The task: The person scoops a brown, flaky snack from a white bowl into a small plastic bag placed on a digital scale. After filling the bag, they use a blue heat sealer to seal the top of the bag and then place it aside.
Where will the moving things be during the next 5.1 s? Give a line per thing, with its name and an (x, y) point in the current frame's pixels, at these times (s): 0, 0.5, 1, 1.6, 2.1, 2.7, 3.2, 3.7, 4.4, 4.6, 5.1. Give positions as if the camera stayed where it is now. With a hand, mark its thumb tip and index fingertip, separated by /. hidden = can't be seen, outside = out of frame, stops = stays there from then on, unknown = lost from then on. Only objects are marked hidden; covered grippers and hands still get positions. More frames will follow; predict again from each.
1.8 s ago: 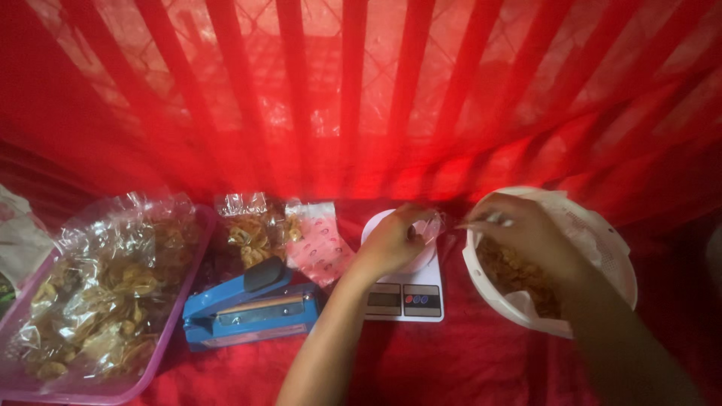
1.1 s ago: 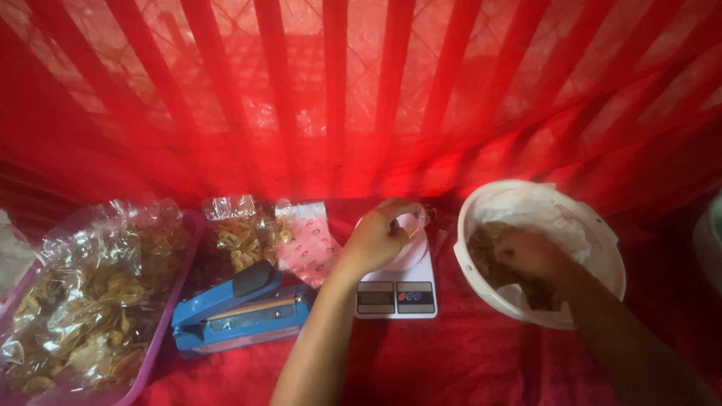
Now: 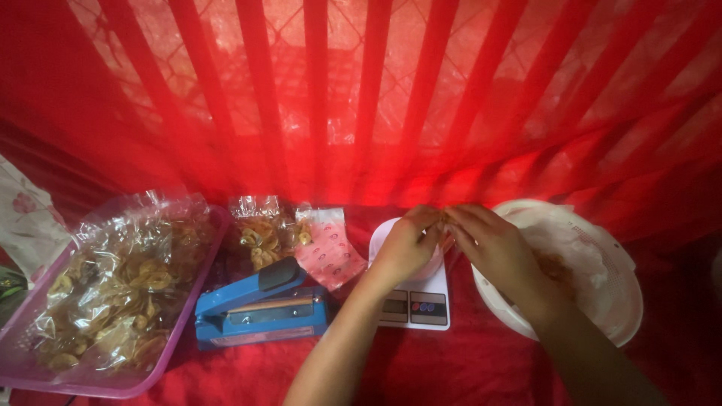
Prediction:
small clear plastic bag: (442, 235) (452, 231) (449, 229) (476, 242) (468, 250) (448, 250) (447, 248) (439, 242) (438, 247) (426, 237) (429, 241)
left hand: (439, 227)/(444, 219) (451, 235)/(453, 217) (452, 235)/(450, 215) (481, 265)/(488, 248) (469, 249)/(476, 232) (454, 259)/(468, 243) (444, 254)/(452, 233) (443, 250)/(449, 243) (441, 256)/(448, 237) (422, 246)/(434, 222) (419, 251)/(435, 223)
right hand: (452, 230)/(449, 208) (455, 229)/(457, 209) (455, 227)/(456, 204) (499, 241)/(489, 235) (536, 252)/(530, 241) (471, 251)/(452, 246) (463, 250)/(452, 246) (509, 281)/(516, 277) (451, 245)/(438, 234) (495, 261)/(489, 250) (536, 264)/(530, 266)

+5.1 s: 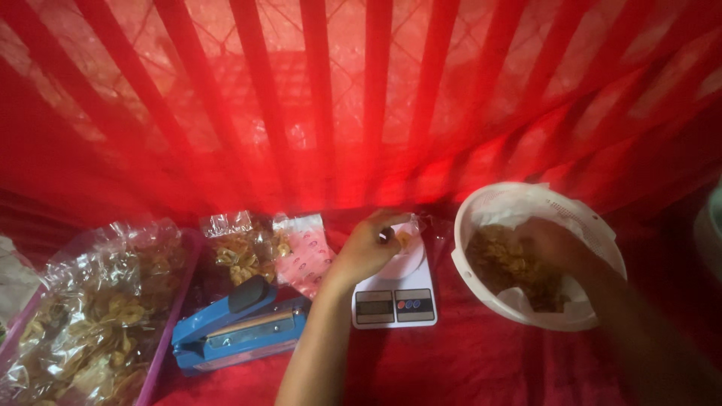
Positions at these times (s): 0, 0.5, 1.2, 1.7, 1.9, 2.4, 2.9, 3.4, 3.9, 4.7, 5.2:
small clear plastic bag: (406, 235) (406, 235) (418, 239) (418, 238) (419, 240) (407, 236) (409, 237) (409, 237) (421, 241) stops
left hand: (397, 246)/(411, 215) (398, 244)/(410, 217) (420, 250)/(422, 224) (421, 250)/(427, 230) (421, 254)/(429, 239) (405, 246)/(414, 221) (406, 246)/(416, 219) (409, 246)/(416, 220) (422, 254)/(429, 238) (422, 255)/(434, 231) (423, 256)/(436, 240)
right hand: (519, 243)/(514, 246) (512, 238)/(515, 243) (508, 234)/(509, 236) (506, 233)/(509, 234) (483, 232)/(487, 235) (463, 230)/(464, 228) (497, 243)/(498, 236) (488, 260)/(486, 260) (494, 234)/(491, 232) (493, 233)/(495, 232) (479, 262)/(481, 258)

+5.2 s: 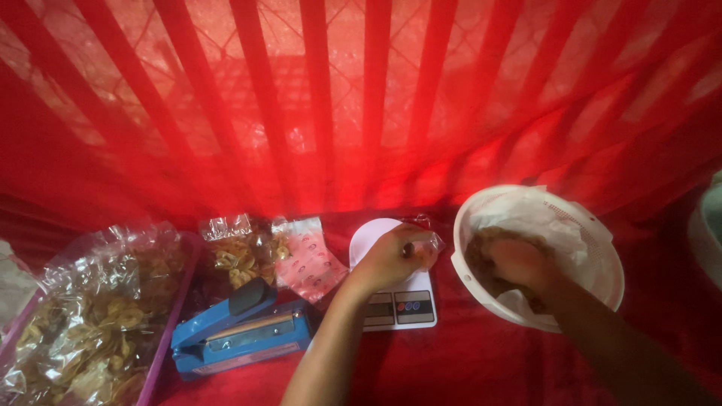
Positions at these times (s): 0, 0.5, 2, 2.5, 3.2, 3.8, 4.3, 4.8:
left hand: (426, 262)/(438, 245) (429, 263)/(439, 258) (421, 260)/(432, 239) (423, 256)/(430, 244) (424, 250)/(434, 234) (412, 251)/(427, 229) (423, 247)/(432, 239) (429, 250)/(433, 236)
right hand: (482, 267)/(483, 263) (469, 241)/(467, 240) (502, 242)/(500, 237) (491, 260)/(486, 258) (437, 244)/(426, 240) (489, 233)/(486, 242) (500, 242)/(500, 245) (508, 238)/(508, 240)

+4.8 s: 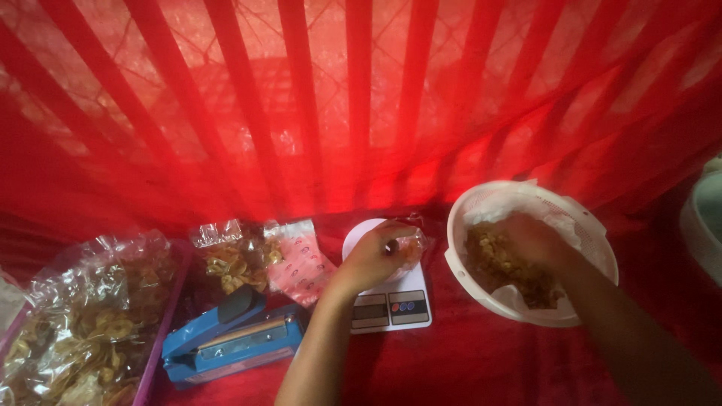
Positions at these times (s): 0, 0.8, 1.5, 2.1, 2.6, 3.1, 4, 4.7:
right hand: (497, 236)/(498, 238) (476, 254)/(476, 250) (430, 235)/(422, 234) (479, 221)/(473, 219) (441, 234)/(431, 230) (474, 245)/(466, 234) (496, 239)/(492, 231) (490, 240)/(485, 235)

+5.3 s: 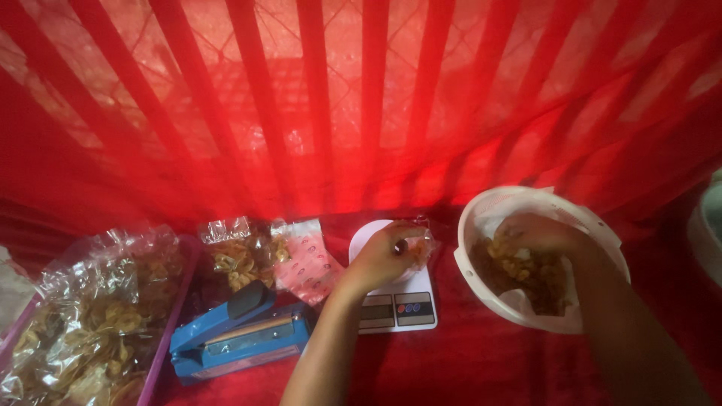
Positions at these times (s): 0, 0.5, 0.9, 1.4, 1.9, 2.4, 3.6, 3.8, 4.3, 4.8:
golden-brown snack piece: hidden hidden hidden hidden hidden hidden hidden hidden (485, 217) (414, 242)
left hand: (422, 254)/(431, 238) (423, 260)/(432, 233) (422, 260)/(434, 233) (423, 262)/(435, 233) (406, 254)/(419, 227) (409, 258)/(424, 230) (415, 256)/(427, 229) (419, 256)/(429, 228) (424, 261)/(435, 252) (414, 255)/(422, 228)
right hand: (505, 242)/(499, 239) (508, 247)/(502, 241) (506, 235)/(510, 240) (442, 260)/(424, 254) (488, 255)/(478, 252) (521, 236)/(510, 232) (518, 234)/(513, 232) (517, 231)/(514, 230) (497, 212)/(489, 210) (434, 253)/(409, 239)

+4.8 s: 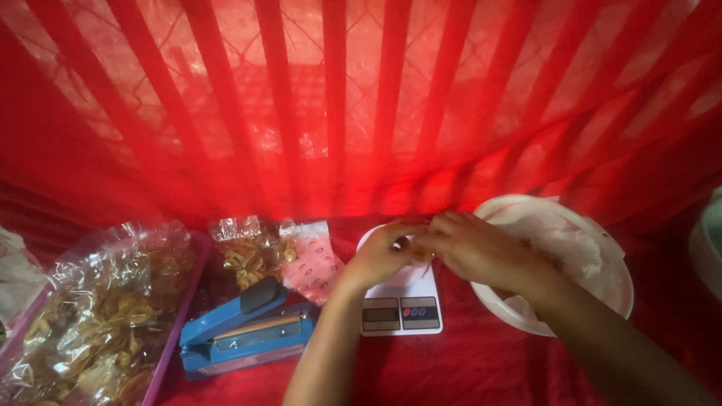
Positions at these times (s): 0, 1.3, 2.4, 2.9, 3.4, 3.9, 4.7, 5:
small clear plastic bag: (421, 248) (416, 234) (417, 238) stops
left hand: (420, 260)/(427, 234) (413, 245)/(416, 219) (410, 248)/(419, 221) (409, 253)/(419, 224) stops
right hand: (439, 258)/(416, 244) (504, 242)/(497, 232) (511, 254)/(506, 252) (507, 252)/(499, 250) (521, 242)/(508, 238) (499, 256)/(495, 257) (514, 248)/(506, 242) (548, 283)/(542, 277)

